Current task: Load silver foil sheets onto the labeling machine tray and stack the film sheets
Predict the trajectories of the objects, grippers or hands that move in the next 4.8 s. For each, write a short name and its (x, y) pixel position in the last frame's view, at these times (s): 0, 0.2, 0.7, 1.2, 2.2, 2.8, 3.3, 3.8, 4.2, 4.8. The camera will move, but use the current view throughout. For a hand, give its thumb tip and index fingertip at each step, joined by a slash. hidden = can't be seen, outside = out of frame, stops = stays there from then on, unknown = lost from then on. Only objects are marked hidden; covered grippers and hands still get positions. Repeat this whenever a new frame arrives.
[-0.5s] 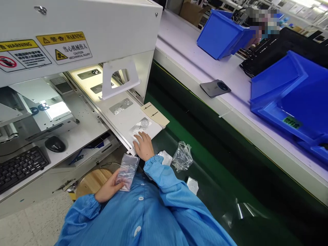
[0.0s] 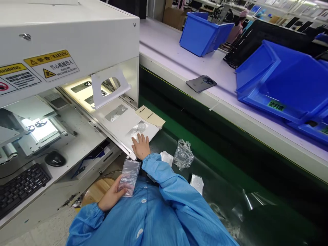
clear plastic sleeve: (129, 177) (129, 177) (156, 187) outside hidden hidden hidden hidden hidden hidden
clear plastic sleeve of sheets: hidden hidden hidden (200, 198) (201, 196) (178, 199) (174, 191) (143, 187) (148, 186) (124, 186)
left hand: (128, 187)/(129, 174) (128, 187)/(128, 173) (155, 188)/(153, 179) (198, 194)/(193, 188) (203, 194)/(196, 188) (183, 204)/(179, 200) (176, 207)/(175, 195) (149, 196)/(152, 192) (153, 196)/(156, 188) (127, 192)/(132, 187)
right hand: (133, 145)/(132, 138) (134, 145)/(133, 138) (162, 184)/(155, 179) outside (207, 204)/(204, 199) (182, 204)/(177, 202) (183, 179)/(182, 180) (172, 155)/(171, 155) (157, 163)/(157, 167) (145, 132)/(146, 134)

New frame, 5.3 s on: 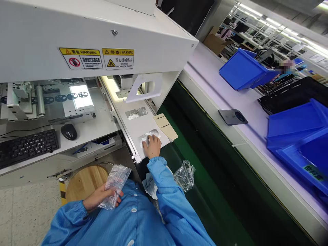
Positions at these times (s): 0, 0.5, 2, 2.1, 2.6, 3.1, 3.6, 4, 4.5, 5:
clear plastic sleeve of sheets: (115, 186) (123, 183) hidden hidden hidden hidden hidden hidden hidden hidden
silver foil sheet: (150, 138) (146, 130) stops
clear plastic sleeve of sheets: hidden hidden (179, 221) (181, 227) outside outside outside (175, 237) (170, 226) (146, 192)
left hand: (118, 191)/(120, 192) (127, 187)/(130, 184) (181, 226)/(179, 218) (183, 230)/(182, 219) outside (193, 235)/(189, 226) outside/(186, 238) outside/(174, 241) (168, 240)/(168, 233) (148, 203)/(149, 198)
right hand: (146, 141)/(150, 136) (143, 152)/(146, 142) unknown

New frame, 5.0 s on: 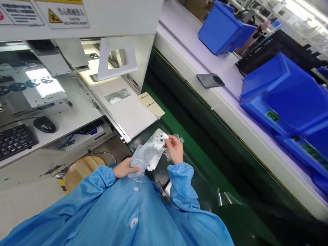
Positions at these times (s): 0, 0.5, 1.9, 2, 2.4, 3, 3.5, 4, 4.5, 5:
clear plastic sleeve of sheets: (138, 163) (117, 157) (136, 163) (133, 163) (141, 171) (175, 231) hidden hidden hidden hidden
silver foil sheet: (155, 147) (138, 118) (138, 113) stops
silver foil sheet: hidden hidden (161, 151) (156, 156) (153, 155) stops
clear plastic sleeve of sheets: hidden hidden hidden hidden hidden (176, 184) (172, 178) (174, 177) (181, 185) (168, 190)
left hand: (141, 170)/(142, 167) (121, 163)/(123, 162) (139, 169)/(139, 165) (137, 168)/(137, 164) (149, 173)/(148, 168) (172, 187)/(171, 181) (171, 181)/(169, 178) (174, 181)/(172, 177) (179, 189)/(175, 181) (168, 192)/(164, 186)
right hand: (166, 139)/(166, 136) (148, 116)/(151, 113) (173, 144)/(171, 142) (169, 147)/(167, 146) (162, 155)/(164, 151) (179, 239)/(181, 237) (177, 187)/(178, 188) (180, 193)/(179, 194) (183, 190)/(182, 187) (173, 189)/(168, 182)

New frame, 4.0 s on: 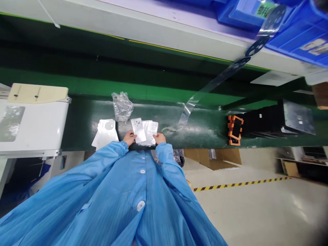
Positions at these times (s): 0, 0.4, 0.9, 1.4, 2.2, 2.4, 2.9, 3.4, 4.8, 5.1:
clear plastic sleeve of sheets: (138, 131) (134, 136) (121, 152) (102, 153) (44, 185) (42, 184) (44, 181) (74, 153) hidden hidden
silver foil sheet: hidden hidden hidden hidden (27, 128) (9, 128) (11, 123) stops
left hand: (140, 134)/(137, 133) (133, 140)/(130, 137) (119, 154)/(118, 152) (101, 161)/(104, 157) (39, 194)/(50, 185) (37, 193)/(49, 183) (34, 190)/(47, 181) (67, 158)/(76, 149) (142, 136)/(139, 133) (142, 136)/(140, 133)
right hand: (154, 135)/(154, 136) (136, 138)/(138, 135) (122, 148)/(122, 145) (97, 137)/(104, 137) (27, 114)/(34, 107) (20, 133)/(22, 124) outside (36, 139)/(32, 128) unknown

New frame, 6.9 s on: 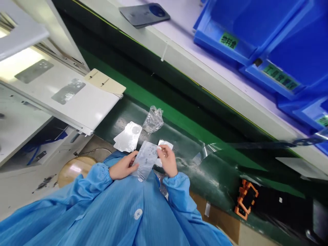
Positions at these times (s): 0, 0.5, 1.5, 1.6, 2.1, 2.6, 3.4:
clear plastic sleeve of sheets: (145, 161) (100, 150) (82, 145) (78, 147) (77, 146) (78, 146) (100, 146)
silver foil sheet: hidden (87, 108) (39, 90) (45, 92) (39, 91) (31, 89) (29, 73)
left hand: (141, 165)/(144, 156) (96, 158)/(99, 146) (79, 150)/(84, 140) (74, 151)/(79, 141) (74, 150)/(77, 141) (73, 150)/(77, 141) (103, 151)/(104, 143)
right hand: (153, 153)/(154, 151) (124, 98)/(127, 101) (80, 109)/(80, 101) (76, 111)/(76, 104) (78, 112)/(78, 107) (77, 112)/(75, 106) (144, 126)/(143, 126)

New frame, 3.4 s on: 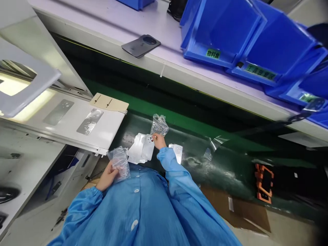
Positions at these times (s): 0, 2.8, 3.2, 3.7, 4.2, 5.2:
clear plastic sleeve of sheets: hidden (177, 154) (156, 162) (133, 170) (115, 177) (80, 188)
left hand: (123, 168)/(122, 160) (180, 149)/(176, 145) (156, 163)/(155, 159) (134, 161)/(141, 158) (119, 175)/(129, 169) (83, 186)/(94, 177)
right hand: (153, 135)/(152, 136) (182, 151)/(180, 151) (161, 160)/(160, 162) (139, 173)/(141, 173) (114, 156)/(119, 157) (106, 116)/(110, 113)

